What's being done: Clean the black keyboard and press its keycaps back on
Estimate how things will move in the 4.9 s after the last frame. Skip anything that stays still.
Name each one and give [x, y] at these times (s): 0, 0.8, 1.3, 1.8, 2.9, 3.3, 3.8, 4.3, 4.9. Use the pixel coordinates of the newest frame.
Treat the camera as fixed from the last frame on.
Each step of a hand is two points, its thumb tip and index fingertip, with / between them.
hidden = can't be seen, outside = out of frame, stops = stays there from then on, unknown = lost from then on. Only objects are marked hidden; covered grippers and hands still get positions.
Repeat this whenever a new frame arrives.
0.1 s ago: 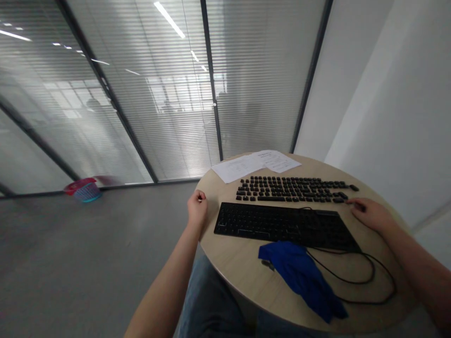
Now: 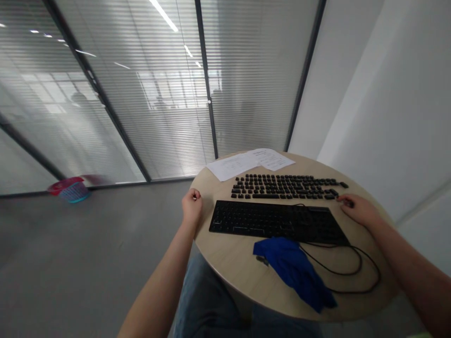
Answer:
blue cloth: [295, 269] [295, 269] [295, 269] [295, 269] [313, 249] [327, 246] [291, 254] stops
white toothbrush: hidden hidden hidden hidden [285, 253] [285, 253] [272, 258] [272, 257] [239, 198]
wire keycap puller with black grip: hidden hidden [245, 238] [225, 241] [258, 242] [261, 241] [251, 245] stops
left hand: [198, 201]/[197, 201] [201, 199]/[197, 200] [203, 208]/[199, 209] [207, 218]/[202, 220] [260, 257]/[263, 252] [263, 257]/[264, 256] [251, 258]/[253, 257] [248, 248]/[250, 247] [217, 173]/[220, 181]
right hand: [341, 206]/[338, 201] [339, 202]/[343, 203] [241, 240]/[243, 239] [227, 246]/[230, 241] [334, 233]/[324, 232] [348, 230]/[339, 230] [301, 260]/[289, 261] [295, 281]/[278, 263] [253, 199]/[244, 196]

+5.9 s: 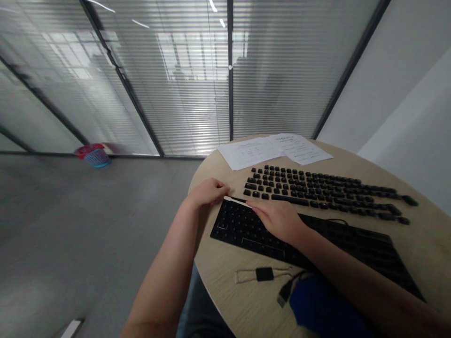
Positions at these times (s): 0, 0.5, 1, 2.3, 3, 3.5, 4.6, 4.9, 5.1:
white toothbrush: [240, 202] [240, 204] [269, 208] hidden [236, 210] [325, 232] [249, 220] [289, 230] [330, 239]
right hand: [254, 209]/[245, 206] [255, 210]/[246, 206] [281, 207]/[275, 211] unknown

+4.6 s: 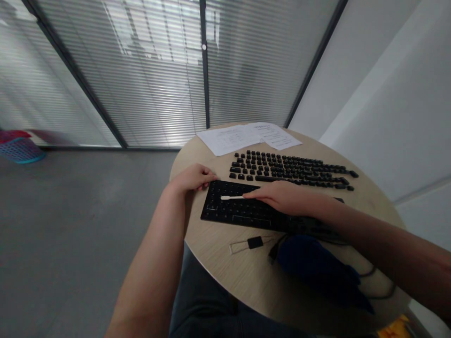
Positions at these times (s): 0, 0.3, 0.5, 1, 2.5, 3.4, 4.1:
white toothbrush: [238, 197] [273, 203] [303, 207] [368, 209] [371, 219] [236, 209] [358, 226]
right hand: [258, 199]/[243, 198] [297, 204]/[279, 203] [331, 208]/[312, 208] [402, 206]/[378, 211] [400, 219]/[376, 221] [258, 208]/[242, 210] [379, 217]/[354, 202]

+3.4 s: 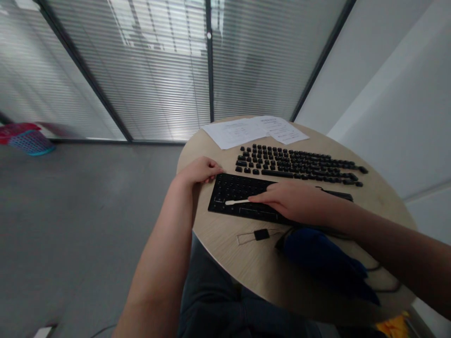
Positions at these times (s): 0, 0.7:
white toothbrush: [242, 201] [366, 220]
right hand: [265, 201]/[249, 202] [390, 212]/[364, 196]

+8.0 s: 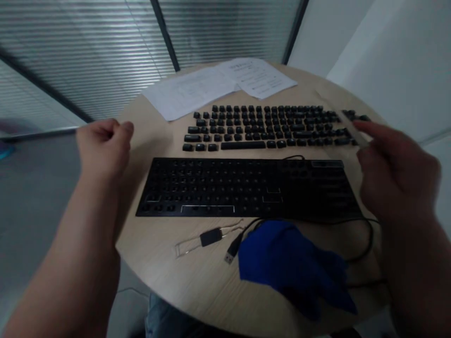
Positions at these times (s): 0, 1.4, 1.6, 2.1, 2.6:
blue cloth: [292, 265] [282, 260] [334, 267] hidden outside
left hand: [131, 128]/[128, 144] [191, 253]/[201, 239] [195, 254]/[205, 245] [217, 252]/[223, 243] [230, 249]/[238, 241]
right hand: [357, 155]/[346, 125] [289, 274]/[267, 263] [368, 271]/[348, 262] unknown

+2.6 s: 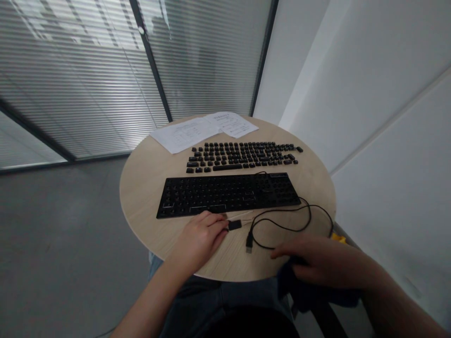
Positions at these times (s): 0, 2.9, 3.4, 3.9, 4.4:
blue cloth: [310, 286] [204, 208] [202, 209] [208, 208] [200, 209]
right hand: [299, 266]/[273, 260] [173, 186]/[164, 185] [176, 184]/[168, 185] stops

